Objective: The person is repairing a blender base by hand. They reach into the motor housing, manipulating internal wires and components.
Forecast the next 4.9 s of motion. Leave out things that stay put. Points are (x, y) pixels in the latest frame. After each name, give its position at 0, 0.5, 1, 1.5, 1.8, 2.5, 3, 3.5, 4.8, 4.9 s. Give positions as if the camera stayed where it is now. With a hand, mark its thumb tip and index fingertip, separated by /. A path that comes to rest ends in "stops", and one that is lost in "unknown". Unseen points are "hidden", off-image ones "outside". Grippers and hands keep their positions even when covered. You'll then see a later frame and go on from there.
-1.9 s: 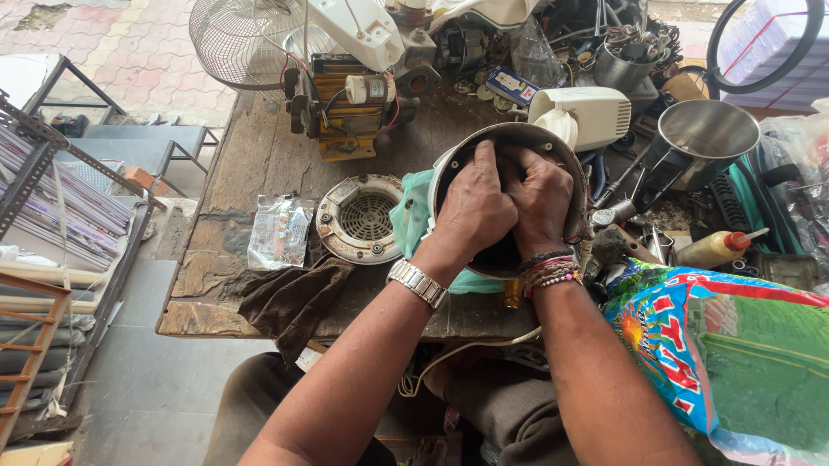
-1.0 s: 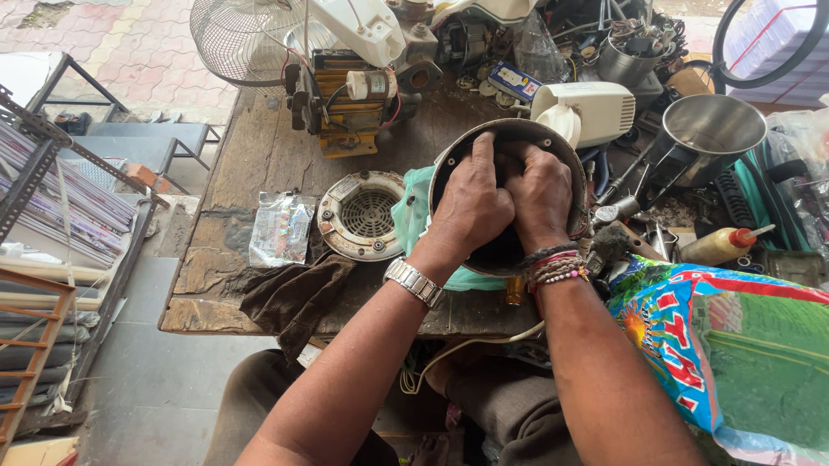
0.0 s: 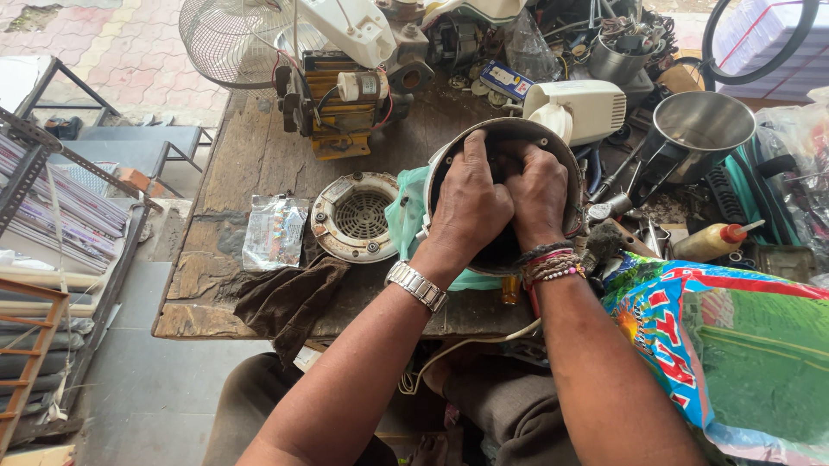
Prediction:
right hand: (515, 170)/(504, 147) (514, 166)/(506, 149) (507, 154)/(507, 146) (510, 151)/(511, 144) (507, 150)/(505, 139) (504, 153)/(503, 140) stops

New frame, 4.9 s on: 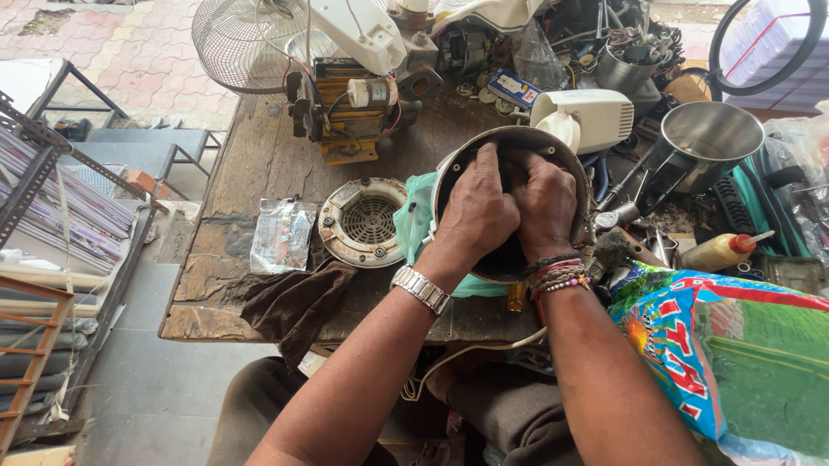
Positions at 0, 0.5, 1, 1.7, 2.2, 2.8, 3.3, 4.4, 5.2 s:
right hand: (514, 165)/(508, 155) (516, 175)/(510, 153) (520, 177)/(510, 155) (512, 168)/(512, 152) (518, 173)/(510, 154) (518, 180)/(509, 158) (514, 185)/(506, 162) (517, 184)/(509, 163) (519, 175)/(515, 164)

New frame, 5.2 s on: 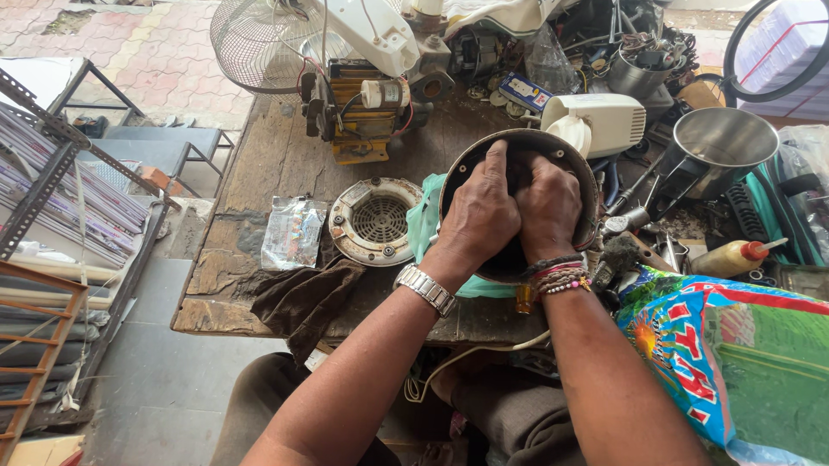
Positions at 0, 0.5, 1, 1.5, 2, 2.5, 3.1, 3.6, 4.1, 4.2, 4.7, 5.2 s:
left hand: (503, 191)/(498, 140) (504, 193)/(497, 144) (494, 194)/(486, 140) (493, 195)/(484, 146) (492, 202)/(496, 148) (445, 168)/(451, 155) (491, 179)/(492, 182) (487, 180)/(487, 177) (488, 181)/(487, 182) (488, 181)/(487, 182) (488, 181)/(487, 182) (490, 179)/(494, 169)
right hand: (530, 178)/(527, 167) (532, 186)/(523, 165) (526, 189)/(516, 170) (526, 187)/(510, 166) (524, 180)/(515, 171) (536, 186)/(516, 156) (531, 184)/(520, 160) (534, 174)/(528, 152) (522, 169)/(520, 154) (516, 167)/(520, 158) (524, 166)/(523, 151) (518, 161)/(520, 143)

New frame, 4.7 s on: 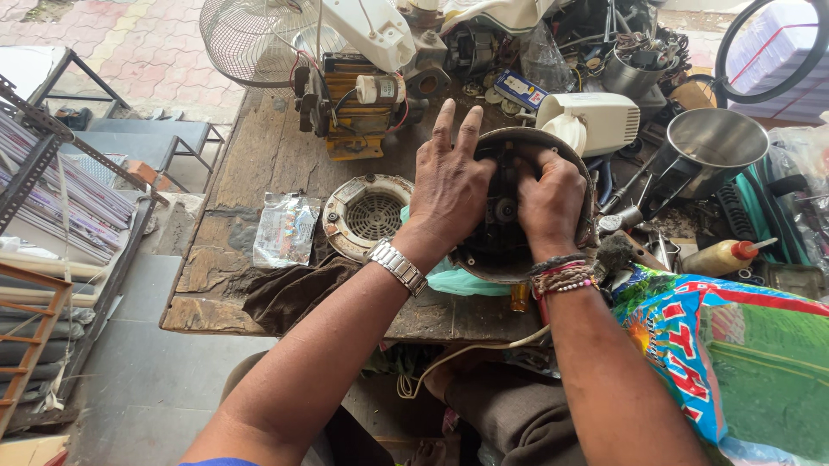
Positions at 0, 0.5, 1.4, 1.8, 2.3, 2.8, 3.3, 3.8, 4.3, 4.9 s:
left hand: (484, 177)/(482, 178) (485, 175)/(490, 165) (484, 176)/(488, 169) (482, 177)/(500, 159) (481, 177)/(500, 157) (480, 179)/(482, 172) (480, 177)/(489, 160) (480, 179)/(487, 167) (485, 178)/(485, 172) (481, 184)/(476, 187)
right hand: (519, 162)/(519, 147) (514, 157)/(516, 139) (509, 155)/(523, 164) (513, 149)/(517, 145) (512, 153)/(518, 156) (525, 160)/(520, 145) (509, 158)/(509, 141) (508, 157)/(511, 146) stops

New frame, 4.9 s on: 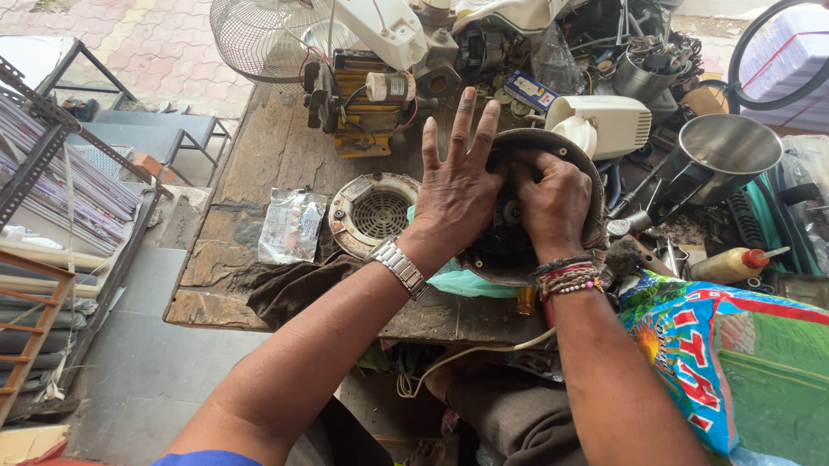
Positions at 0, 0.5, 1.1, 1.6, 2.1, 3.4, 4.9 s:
right hand: (517, 163)/(518, 152) (514, 162)/(514, 150) (519, 165)/(511, 146) (514, 162)/(516, 151) (518, 166)/(518, 155) (522, 168)/(516, 158) (533, 182)/(518, 161)

